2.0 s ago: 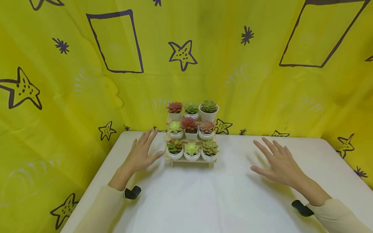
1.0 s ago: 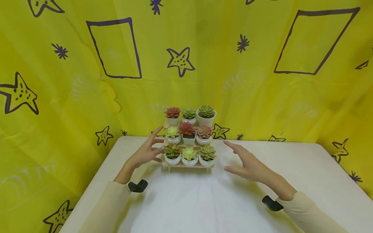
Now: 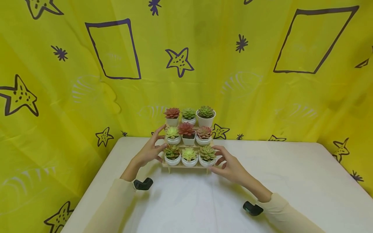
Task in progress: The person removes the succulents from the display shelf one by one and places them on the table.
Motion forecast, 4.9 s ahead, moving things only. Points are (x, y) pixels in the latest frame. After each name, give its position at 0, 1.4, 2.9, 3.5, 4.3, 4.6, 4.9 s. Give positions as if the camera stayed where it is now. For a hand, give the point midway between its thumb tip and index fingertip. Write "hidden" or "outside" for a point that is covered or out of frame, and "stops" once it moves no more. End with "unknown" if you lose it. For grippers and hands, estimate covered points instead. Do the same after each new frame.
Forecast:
olive green succulent in round white pot: (207, 156) (207, 155) (236, 144) (238, 147) stops
right hand: (213, 158) (211, 159) (241, 147) stops

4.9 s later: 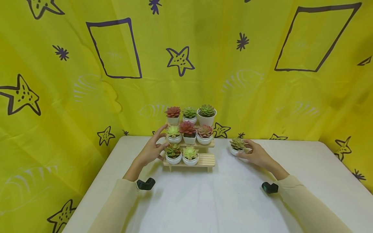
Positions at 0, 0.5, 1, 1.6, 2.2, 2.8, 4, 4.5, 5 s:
right hand: (242, 148) (242, 147) (246, 145) (241, 142) (223, 148) (207, 155) (194, 157) stops

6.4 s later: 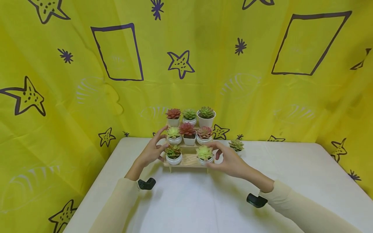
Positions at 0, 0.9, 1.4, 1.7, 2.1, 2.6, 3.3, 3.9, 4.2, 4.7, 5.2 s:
pale green succulent in round white pot: (205, 155) (237, 147) (252, 141) (255, 141) (259, 143) (260, 147) stops
right hand: (208, 156) (242, 149) (256, 143) (260, 142) (263, 144) (264, 147) (262, 150) (261, 150) (261, 150) (262, 149) (267, 145)

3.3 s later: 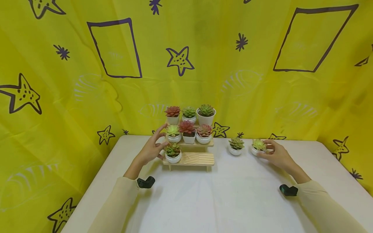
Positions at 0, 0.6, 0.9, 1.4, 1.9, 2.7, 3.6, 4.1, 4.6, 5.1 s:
right hand: (262, 148) (262, 148) (262, 148) (263, 147) (268, 144) (267, 138) (240, 138) (221, 143) (202, 150) (187, 153)

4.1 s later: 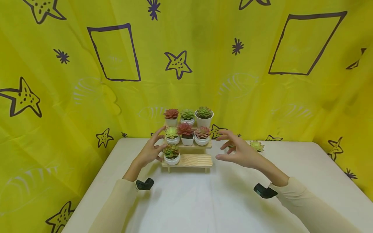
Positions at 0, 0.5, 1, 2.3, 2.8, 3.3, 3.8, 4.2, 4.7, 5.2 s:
red-tipped dark green succulent in round white pot: (171, 155) (171, 155) (171, 155) (172, 154) (172, 154) (172, 155) (177, 154) (182, 154) (198, 154) (228, 148)
right hand: (219, 145) (200, 152) (186, 155) (176, 156) (176, 156) (176, 157) (181, 157) (186, 157) (202, 156) (232, 150)

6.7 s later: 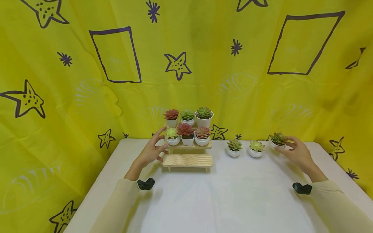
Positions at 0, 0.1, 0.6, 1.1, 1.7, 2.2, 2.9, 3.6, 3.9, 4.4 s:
red-tipped dark green succulent in round white pot: (278, 141) (279, 142) (280, 147) stops
right hand: (284, 143) (285, 144) (286, 148) (286, 149) (286, 149) (287, 150) (293, 141) (288, 129) (283, 125) (268, 120)

